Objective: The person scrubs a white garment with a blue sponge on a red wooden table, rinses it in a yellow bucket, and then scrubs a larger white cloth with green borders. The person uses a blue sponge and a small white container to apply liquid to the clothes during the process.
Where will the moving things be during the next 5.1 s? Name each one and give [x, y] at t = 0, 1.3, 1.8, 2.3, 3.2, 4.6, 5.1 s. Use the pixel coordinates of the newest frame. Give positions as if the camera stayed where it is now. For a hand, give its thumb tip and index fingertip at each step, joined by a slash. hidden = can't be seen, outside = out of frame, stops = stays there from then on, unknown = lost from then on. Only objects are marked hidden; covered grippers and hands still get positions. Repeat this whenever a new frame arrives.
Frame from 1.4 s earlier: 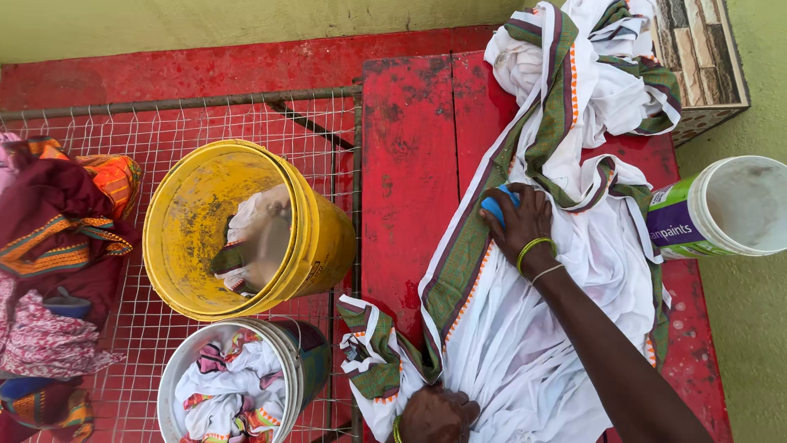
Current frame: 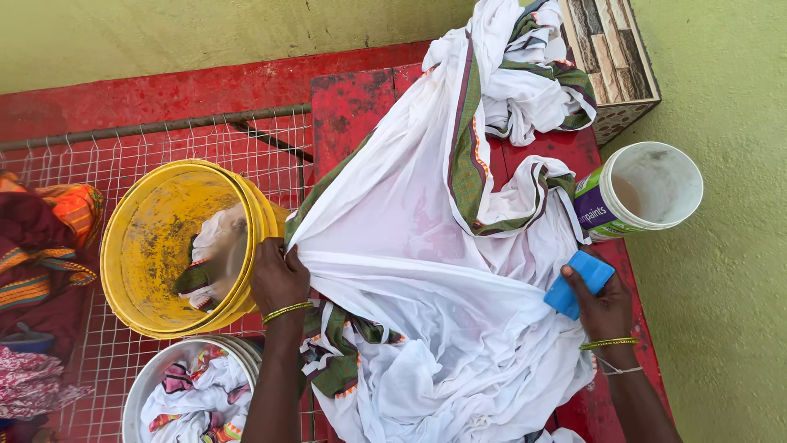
blue soap bar: [579, 284] [538, 283] [431, 341] [441, 318] [527, 283] [480, 269] [441, 257]
white cloth with green borders: [455, 258] [422, 254] [417, 242] [423, 244] [451, 244] [434, 248] [448, 251]
left hand: [302, 251]/[293, 248] [494, 421]/[486, 366] [480, 409]/[491, 398] [478, 408]/[490, 400] [468, 376]/[466, 368] [449, 294]/[425, 259] [439, 388]/[373, 294]
right hand: [548, 278]/[561, 261] [518, 278]/[534, 250] [426, 312]/[411, 287] [433, 327]/[414, 299] [504, 291]/[506, 266] [464, 282]/[477, 249] [442, 264]/[438, 243]

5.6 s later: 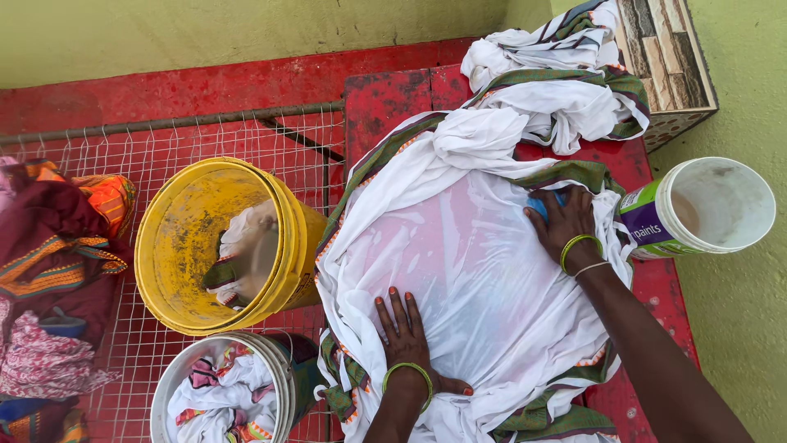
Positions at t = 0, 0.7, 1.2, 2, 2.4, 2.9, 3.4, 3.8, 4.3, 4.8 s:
blue soap bar: [541, 204] [489, 267] [543, 189] [495, 213] [526, 291] [543, 264] [435, 340] [435, 374] [462, 323] [553, 276]
white cloth with green borders: [480, 252] [482, 242] [482, 249] [488, 249] [476, 259] [478, 258] [502, 274] [512, 272] [508, 267] [489, 280]
left hand: [467, 395]/[400, 294] [467, 387]/[403, 288] [467, 399]/[405, 293] [468, 402]/[407, 294] [431, 331]/[406, 290] [440, 322]/[433, 322] [482, 432]/[469, 432] [486, 434]/[478, 432] outside/[482, 439] [476, 246]/[439, 226]
right hand: [513, 229]/[517, 212] [485, 272]/[488, 251] [510, 217]/[518, 199] [483, 237]/[490, 212] [506, 301]/[518, 269] [537, 274]/[552, 245] [434, 335]/[421, 305] [436, 370]/[413, 345] [464, 332]/[448, 304] [540, 275]/[572, 254]

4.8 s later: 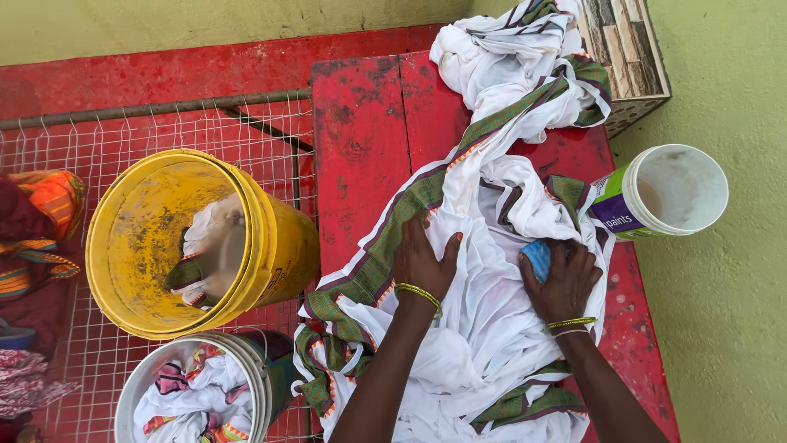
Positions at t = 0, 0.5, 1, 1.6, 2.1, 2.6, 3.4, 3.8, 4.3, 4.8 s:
blue soap bar: [536, 260] [547, 253] [550, 253] [557, 296] stops
white cloth with green borders: [473, 265] [463, 249] [470, 258] [469, 277] [490, 245] [493, 237] [470, 248] [474, 244] [460, 244] [476, 235]
left hand: [461, 230]/[423, 211] [272, 271]/[261, 268] [415, 207]/[413, 198] [315, 322]/[329, 313] [269, 267]/[238, 249] [387, 166]/[392, 170] [371, 276]/[378, 255] [428, 210]/[394, 183] [564, 326]/[571, 312] [393, 168]/[379, 153]
right hand: [522, 259]/[553, 238] [520, 254]/[550, 236] [516, 258]/[535, 243] [514, 168]/[552, 138] unknown

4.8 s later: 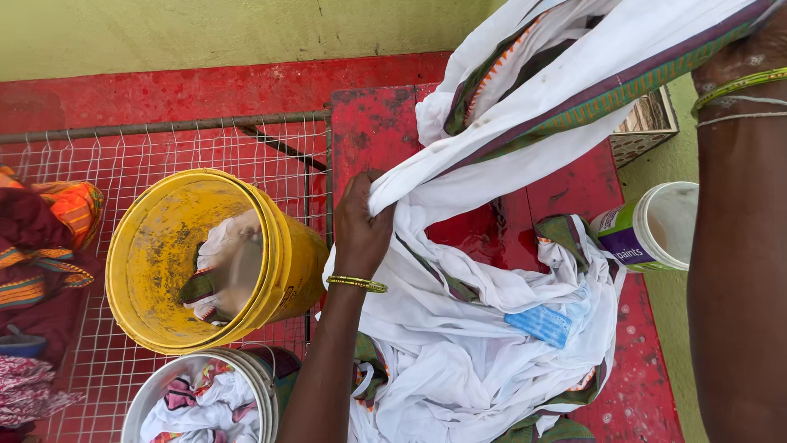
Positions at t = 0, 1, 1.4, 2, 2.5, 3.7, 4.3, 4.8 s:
blue soap bar: [540, 325] [519, 304] [572, 302] [460, 266] [482, 269] [483, 290] [476, 314] [472, 320]
white cloth with green borders: [473, 265] [468, 274] [465, 276] [466, 282] [467, 272] stops
left hand: [394, 198]/[381, 183] [331, 250]/[326, 227] [465, 370]/[467, 355] [472, 413]/[473, 366] [471, 420]/[477, 395] [469, 420]/[482, 389] [465, 422]/[478, 392] [462, 422]/[475, 394]
right hand: [687, 9]/outside [503, 322]/[502, 291] [548, 313]/[584, 279] [447, 292]/[439, 264] [465, 294]/[468, 268] [470, 308]/[470, 283] [455, 333]/[457, 303] [457, 340]/[453, 309]

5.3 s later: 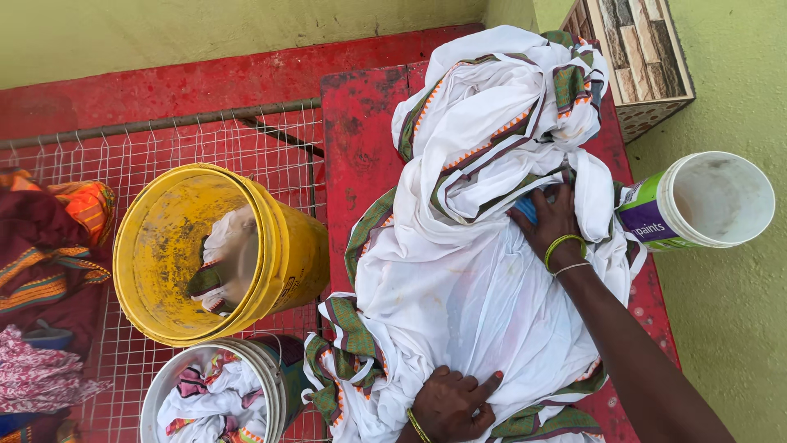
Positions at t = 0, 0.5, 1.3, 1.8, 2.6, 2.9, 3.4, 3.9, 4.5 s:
blue soap bar: [528, 209] [473, 319] [445, 327] [546, 253] [550, 252] [582, 248] [584, 223] [502, 147] [465, 268]
white cloth with green borders: [480, 252] [477, 250] [482, 249] [486, 252] [492, 247] [492, 246] [494, 248] [519, 229] [515, 228]
left hand: [484, 399]/[496, 368] [485, 402]/[498, 372] [489, 398]/[501, 364] [492, 328]/[476, 280] [404, 173]/[389, 152] [496, 285]/[430, 226] [477, 354]/[441, 344] [490, 348]/[401, 280] [487, 358]/[404, 280]
right hand: [502, 216]/[519, 195] [467, 309]/[467, 280] [440, 328]/[433, 300] [529, 256]/[547, 230] [526, 261]/[559, 237] [561, 242]/[587, 242] [568, 214]/[577, 192] [512, 165]/[489, 143] [454, 286]/[453, 258]

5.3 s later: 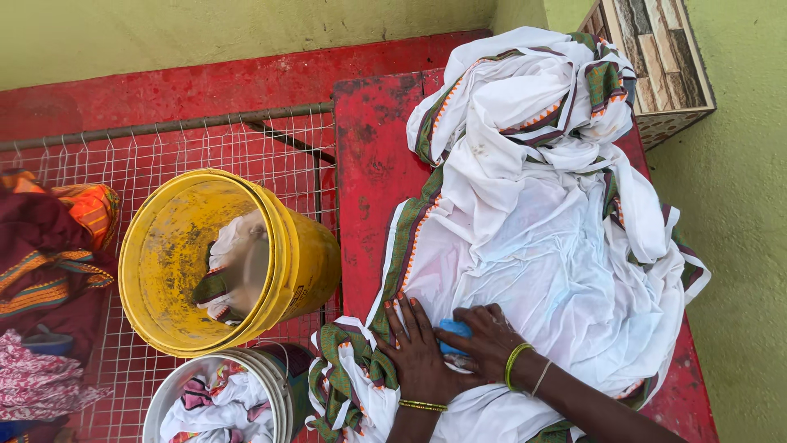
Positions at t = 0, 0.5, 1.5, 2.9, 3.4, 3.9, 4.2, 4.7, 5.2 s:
blue soap bar: [454, 337] [513, 266] [469, 275] [561, 309] [478, 329] [478, 329] [478, 329] [468, 319] [586, 280]
white cloth with green borders: [529, 252] [526, 244] [526, 254] [521, 261] [519, 261] [530, 269] [513, 257] [512, 250] [496, 257]
left hand: [493, 376]/[407, 299] [493, 376]/[407, 298] [496, 381]/[411, 306] [453, 269]/[463, 246] [348, 344]/[339, 338] [390, 259]/[373, 236] [333, 167]/[329, 169] [454, 286]/[417, 248] [472, 327]/[445, 270]
right hand: [454, 319]/[451, 290] [505, 281]/[504, 254] [459, 292]/[458, 260] [545, 316]/[565, 293] [526, 211]/[520, 198] [582, 195]/[611, 172] [683, 70]/[696, 66] [460, 344]/[450, 291] [580, 268]/[581, 257]

